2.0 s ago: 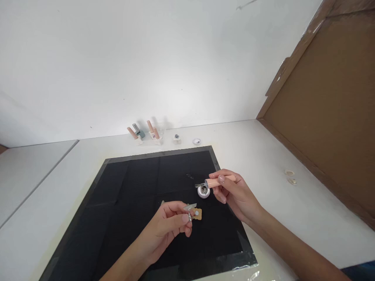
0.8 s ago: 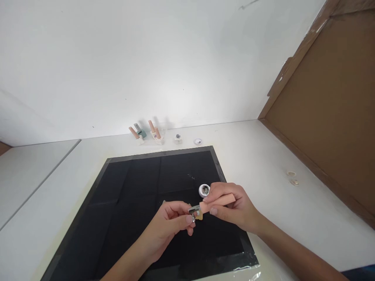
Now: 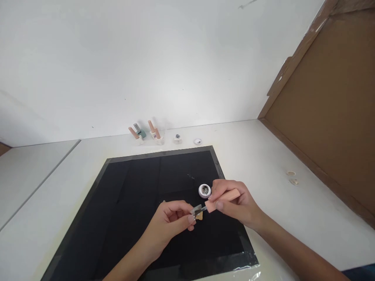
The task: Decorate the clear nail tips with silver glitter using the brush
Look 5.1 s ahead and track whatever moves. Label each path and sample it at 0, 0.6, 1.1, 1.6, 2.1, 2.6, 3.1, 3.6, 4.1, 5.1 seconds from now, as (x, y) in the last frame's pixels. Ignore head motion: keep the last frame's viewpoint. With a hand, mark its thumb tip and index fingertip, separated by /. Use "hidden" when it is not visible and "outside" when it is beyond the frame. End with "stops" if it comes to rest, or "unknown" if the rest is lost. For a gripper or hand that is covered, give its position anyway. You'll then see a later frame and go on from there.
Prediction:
peach-handled nail brush: (219, 201) (221, 194) (220, 198) (219, 202) (219, 207) (222, 199) (221, 200) (222, 191) (224, 186) (223, 193)
clear nail tip on metal peg: (195, 211) (196, 214) (197, 218) (200, 218) (201, 218) (200, 218) (202, 219) (202, 220) (200, 218) (194, 213)
right hand: (213, 203)/(210, 203) (214, 193)/(215, 199) (210, 195)/(212, 204) (209, 201)/(211, 209) (210, 209)/(211, 215) (212, 197)/(216, 205) (210, 199)/(215, 210) (212, 187)/(218, 199) (215, 181)/(218, 192) (216, 191)/(215, 201)

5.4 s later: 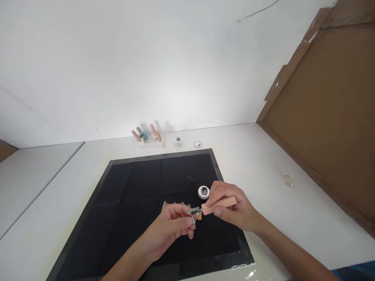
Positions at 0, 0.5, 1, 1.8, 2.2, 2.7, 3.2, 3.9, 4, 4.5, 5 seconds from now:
peach-handled nail brush: (216, 206) (221, 200) (217, 205) (221, 214) (217, 209) (223, 194) (216, 208) (220, 222) (219, 231) (218, 247) (222, 234)
clear nail tip on metal peg: (194, 212) (192, 212) (192, 213) (198, 214) (200, 218) (199, 218) (196, 215) (195, 210) (195, 210) (198, 213) (197, 214)
left hand: (195, 220)/(193, 218) (195, 220)/(193, 217) (194, 221)/(192, 218) (189, 215)/(196, 213) (190, 220)/(199, 218) (188, 217)/(198, 216) (191, 215)/(199, 218) (188, 210)/(196, 212) (188, 210)/(195, 211) (190, 213)/(199, 214) (190, 214)/(197, 215)
right hand: (212, 209)/(208, 208) (214, 198)/(213, 206) (210, 204)/(210, 210) (212, 213)/(215, 223) (209, 208)/(211, 220) (215, 190)/(218, 200) (207, 208)/(207, 216) (214, 219)/(206, 224) (212, 225)/(204, 233) (210, 234)/(214, 251) (214, 223)/(210, 230)

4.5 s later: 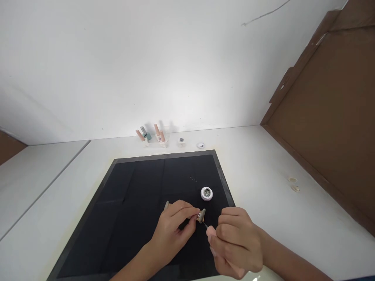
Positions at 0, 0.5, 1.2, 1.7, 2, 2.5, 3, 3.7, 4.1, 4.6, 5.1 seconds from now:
peach-handled nail brush: (223, 250) (227, 237) (228, 231) (223, 246) (227, 226) (221, 235) (225, 240) (229, 228) (223, 234) (233, 204) (236, 199)
clear nail tip on metal peg: (202, 215) (199, 218) (200, 222) (202, 217) (197, 220) (202, 217) (200, 216) (195, 218) (198, 218) (201, 222) (215, 253)
left hand: (193, 214)/(202, 215) (193, 215)/(201, 216) (193, 216)/(202, 217) (195, 214)/(204, 215) (191, 213)/(199, 214) (192, 214)/(202, 211) (191, 214)/(201, 208) (192, 212)/(200, 214) (197, 214)/(203, 218) (198, 219)/(201, 219) (195, 233)/(193, 228)
right hand: (214, 236)/(218, 254) (219, 225)/(214, 232) (220, 222)/(214, 225) (217, 237)/(210, 241) (222, 218)/(213, 220) (215, 232)/(208, 234) (219, 234)/(211, 236) (224, 219)/(216, 223) (217, 231)/(208, 234) (227, 195)/(224, 202) (226, 191)/(224, 199)

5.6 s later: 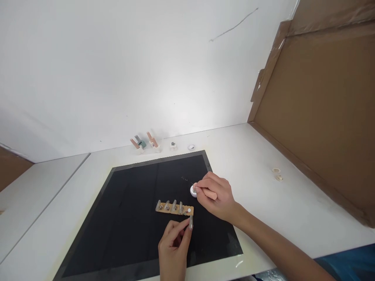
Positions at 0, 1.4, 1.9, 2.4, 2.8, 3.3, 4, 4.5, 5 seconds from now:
clear nail tip on metal peg: (191, 222) (191, 210) (189, 212) (189, 211) (189, 209) stops
left hand: (193, 227)/(192, 220) (189, 217)/(190, 211) (190, 216)/(190, 212) (188, 217)/(189, 211) (187, 215)/(188, 210) (192, 223)/(192, 216) (189, 221)/(192, 214) (182, 215)/(181, 210) (181, 211)/(182, 208)

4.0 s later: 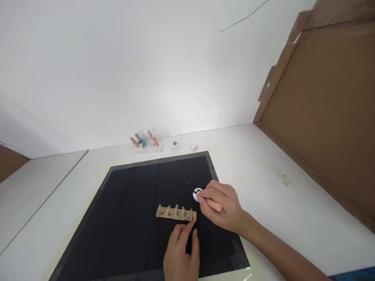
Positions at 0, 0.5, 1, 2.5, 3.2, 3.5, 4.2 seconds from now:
peach-handled nail brush: (210, 202) (208, 201) (207, 201) (203, 203) (202, 202) (207, 195) (207, 183)
clear nail tip on metal peg: (183, 212) (183, 212) (183, 215) (185, 219) (188, 221) (185, 229) (170, 197)
left hand: (193, 229)/(195, 221) (186, 224)/(184, 216) (184, 219)/(185, 214) (184, 222)/(188, 220) (187, 226)/(192, 224) (187, 231)/(189, 223) (175, 197)/(178, 199)
right hand: (201, 196)/(198, 201) (200, 195)/(198, 201) (199, 195)/(197, 203) (196, 199)/(194, 205) (196, 198)/(194, 205) (200, 191)/(199, 199) (201, 179)/(203, 188)

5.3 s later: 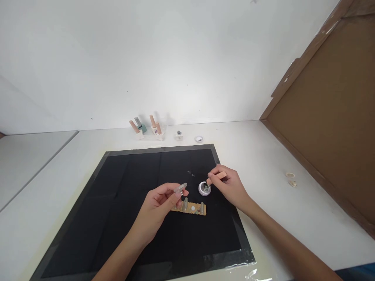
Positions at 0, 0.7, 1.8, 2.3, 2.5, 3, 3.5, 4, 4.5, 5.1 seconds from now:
right hand: (209, 174)/(210, 181) (206, 178)/(208, 187) (208, 179)/(211, 187) (208, 180)/(211, 189) (209, 180)/(212, 188) (210, 178)/(213, 186) (209, 179)/(213, 187) (210, 167)/(220, 182) (210, 174)/(214, 182) (211, 175)/(217, 183)

